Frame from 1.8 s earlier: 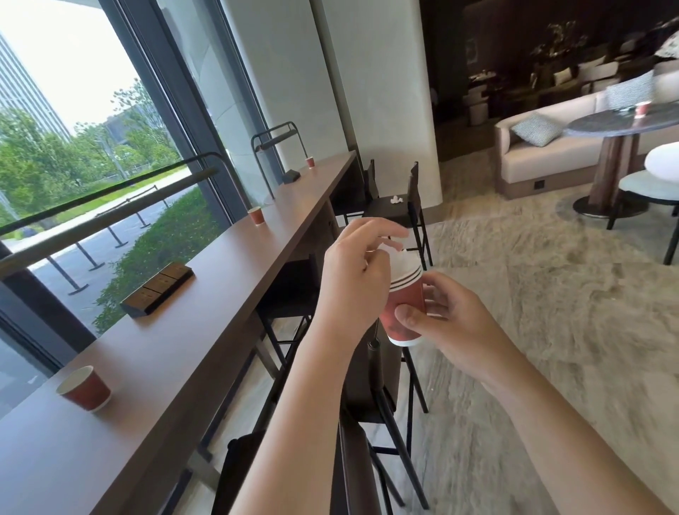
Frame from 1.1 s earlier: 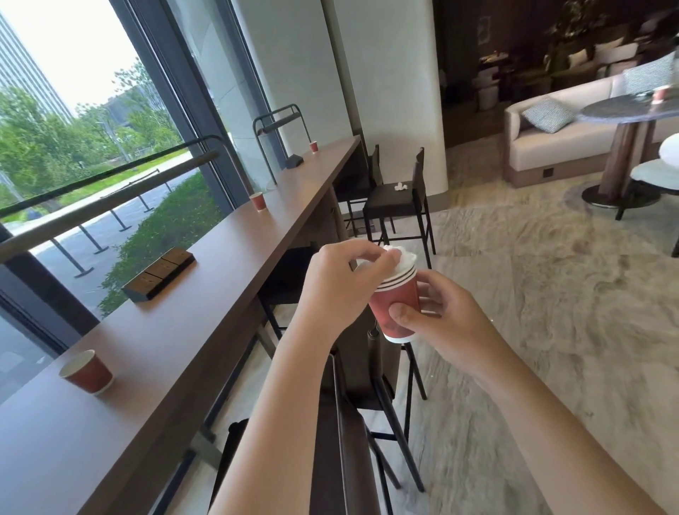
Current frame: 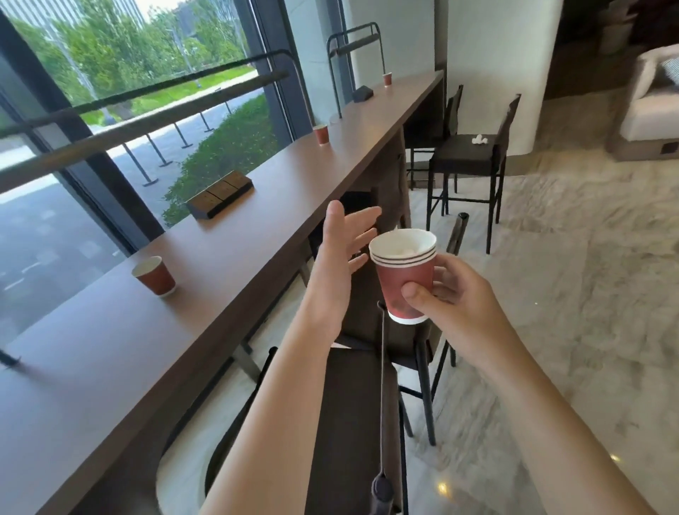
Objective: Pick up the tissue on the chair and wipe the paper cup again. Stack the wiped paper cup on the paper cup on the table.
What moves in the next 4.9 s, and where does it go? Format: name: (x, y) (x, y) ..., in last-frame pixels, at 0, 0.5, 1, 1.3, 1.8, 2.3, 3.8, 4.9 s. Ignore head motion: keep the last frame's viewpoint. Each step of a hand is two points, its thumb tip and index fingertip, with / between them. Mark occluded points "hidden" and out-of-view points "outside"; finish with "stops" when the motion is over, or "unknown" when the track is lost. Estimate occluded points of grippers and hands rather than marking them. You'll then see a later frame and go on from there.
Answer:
stack of red paper cups: (404, 276) (288, 276) (187, 271) (157, 272) (165, 271) (167, 272) (149, 255) (148, 280)
left hand: (339, 206)/(383, 204) (194, 244)/(236, 237) (95, 254)/(131, 244) (80, 263)/(107, 253) (109, 266)/(133, 263) (120, 269)/(153, 266) (103, 274)/(141, 262) (108, 271)/(150, 264)
right hand: (399, 286)/(410, 257) (282, 283)/(292, 263) (184, 279)/(187, 263) (146, 277)/(165, 264) (158, 274)/(171, 263) (161, 275)/(172, 264) (142, 266)/(159, 243) (139, 288)/(158, 261)

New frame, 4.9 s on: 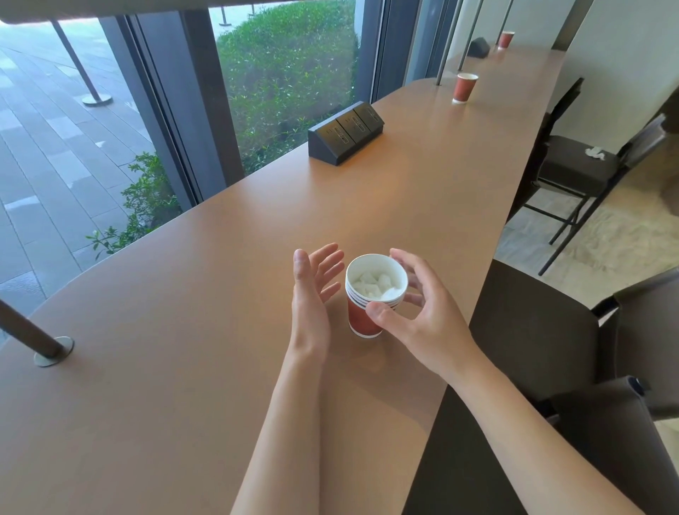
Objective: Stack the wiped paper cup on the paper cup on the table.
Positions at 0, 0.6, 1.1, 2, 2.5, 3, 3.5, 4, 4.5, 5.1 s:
stack of red paper cups: (375, 289) (374, 286) (386, 284) outside hidden hidden outside outside outside outside
red paper cup: (365, 317) (366, 309) (379, 308) hidden hidden hidden hidden outside outside outside
left hand: (299, 249)/(341, 244) (297, 249)/(341, 246) (293, 250)/(342, 246) outside unknown
right hand: (369, 304)/(384, 254) (354, 325)/(378, 270) (364, 321)/(392, 283) outside unknown

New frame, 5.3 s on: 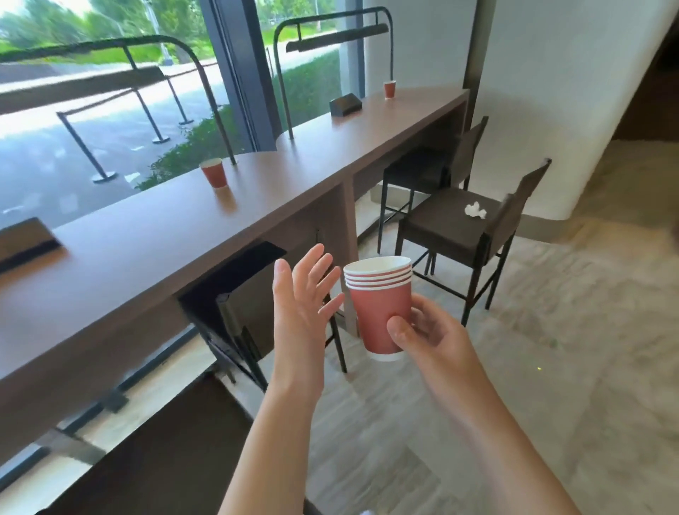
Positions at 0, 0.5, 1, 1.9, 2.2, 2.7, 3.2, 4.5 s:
stack of red paper cups: (379, 287) (351, 189) (318, 140) (269, 129) (240, 127) (215, 132) (207, 134) (205, 156)
red paper cup: (381, 317) (351, 209) (323, 156) (275, 141) (244, 137) (218, 142) (207, 144) (207, 165)
left hand: (289, 255)/(328, 241) (281, 173)/(311, 168) (251, 138)/(264, 138) (217, 127)/(222, 130) (182, 130)/(187, 132) (172, 150)/(183, 152) (169, 159)/(184, 157) (171, 160)/(194, 161)
right hand: (387, 318)/(387, 293) (355, 206)/(355, 199) (327, 151)/(321, 149) (278, 136)/(272, 136) (244, 137)/(242, 133) (217, 142)/(217, 138) (206, 144)/(207, 141) (211, 170)/(202, 155)

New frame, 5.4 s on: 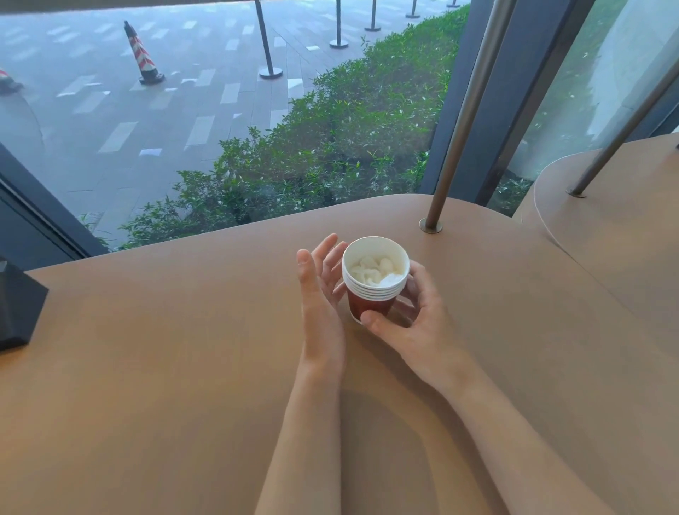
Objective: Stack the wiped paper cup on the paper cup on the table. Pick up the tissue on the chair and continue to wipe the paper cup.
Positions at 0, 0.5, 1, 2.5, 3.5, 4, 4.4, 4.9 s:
stack of red paper cups: (376, 271) (431, 281) outside hidden hidden hidden hidden outside
red paper cup: (368, 304) (420, 329) outside hidden hidden hidden hidden outside
crumpled white tissue: (376, 271) (446, 272) hidden hidden hidden hidden hidden hidden
left hand: (308, 250)/(345, 235) (271, 289)/(341, 239) unknown
right hand: (359, 318)/(380, 262) (434, 342)/(429, 287) outside/(635, 494) unknown

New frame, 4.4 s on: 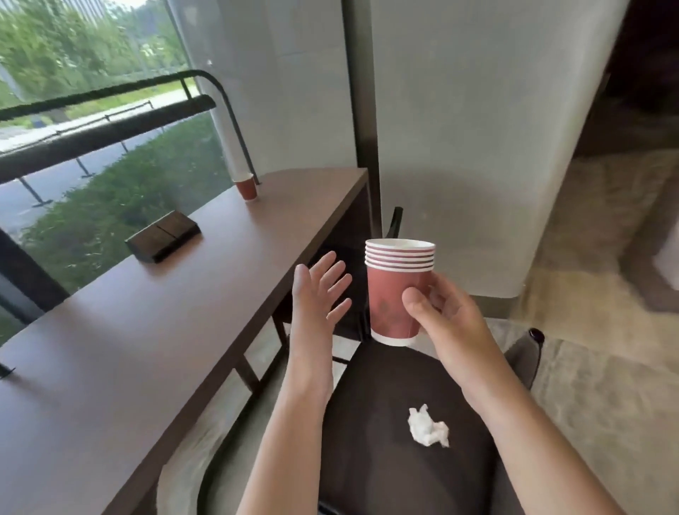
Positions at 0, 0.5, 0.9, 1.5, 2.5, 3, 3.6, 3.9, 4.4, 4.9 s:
stack of red paper cups: (400, 262) (424, 303) (432, 325) (445, 353) (466, 326) (453, 290) (473, 311) (475, 315) (467, 315) (421, 317)
red paper cup: (397, 304) (415, 331) (423, 352) (436, 378) (459, 357) (454, 326) (481, 352) (486, 357) (481, 356) (434, 356)
crumpled white tissue: (428, 428) (428, 428) (428, 428) (427, 428) (428, 365) (396, 277) (475, 299) (462, 299) (467, 301) (416, 307)
left hand: (306, 263)/(339, 249) (359, 284)/(385, 289) (399, 326)/(420, 348) (409, 440)/(422, 430) (414, 351)/(414, 349) (381, 267)/(385, 265) (465, 287)/(497, 292) (466, 299)/(465, 269) (449, 304)/(480, 302) (398, 294)/(417, 301)
right hand: (402, 291)/(398, 271) (416, 327)/(421, 314) (422, 349)/(433, 332) (434, 373)/(452, 358) (458, 351)/(470, 335) (454, 321)/(459, 296) (478, 345)/(474, 305) (481, 353)/(474, 310) (476, 351)/(472, 307) (426, 354)/(426, 309)

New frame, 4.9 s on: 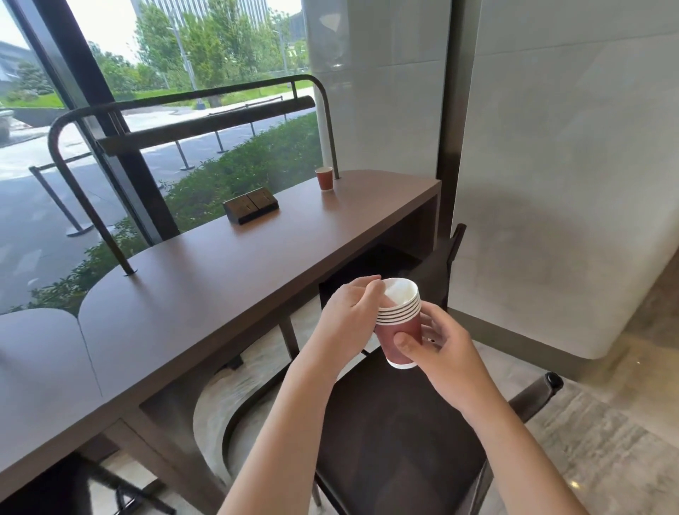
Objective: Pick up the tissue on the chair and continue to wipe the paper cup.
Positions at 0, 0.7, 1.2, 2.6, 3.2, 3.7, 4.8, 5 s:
stack of red paper cups: (398, 303) (288, 258) (268, 244) hidden hidden outside outside outside
red paper cup: (399, 338) (284, 281) (261, 266) hidden hidden outside outside outside
crumpled white tissue: (396, 293) (233, 232) (218, 219) hidden hidden hidden hidden hidden
left hand: (377, 274)/(397, 288) (265, 227)/(296, 247) (219, 212)/(252, 213) outside unknown
right hand: (391, 333)/(405, 298) (279, 276)/(296, 258) (259, 260)/(276, 247) unknown

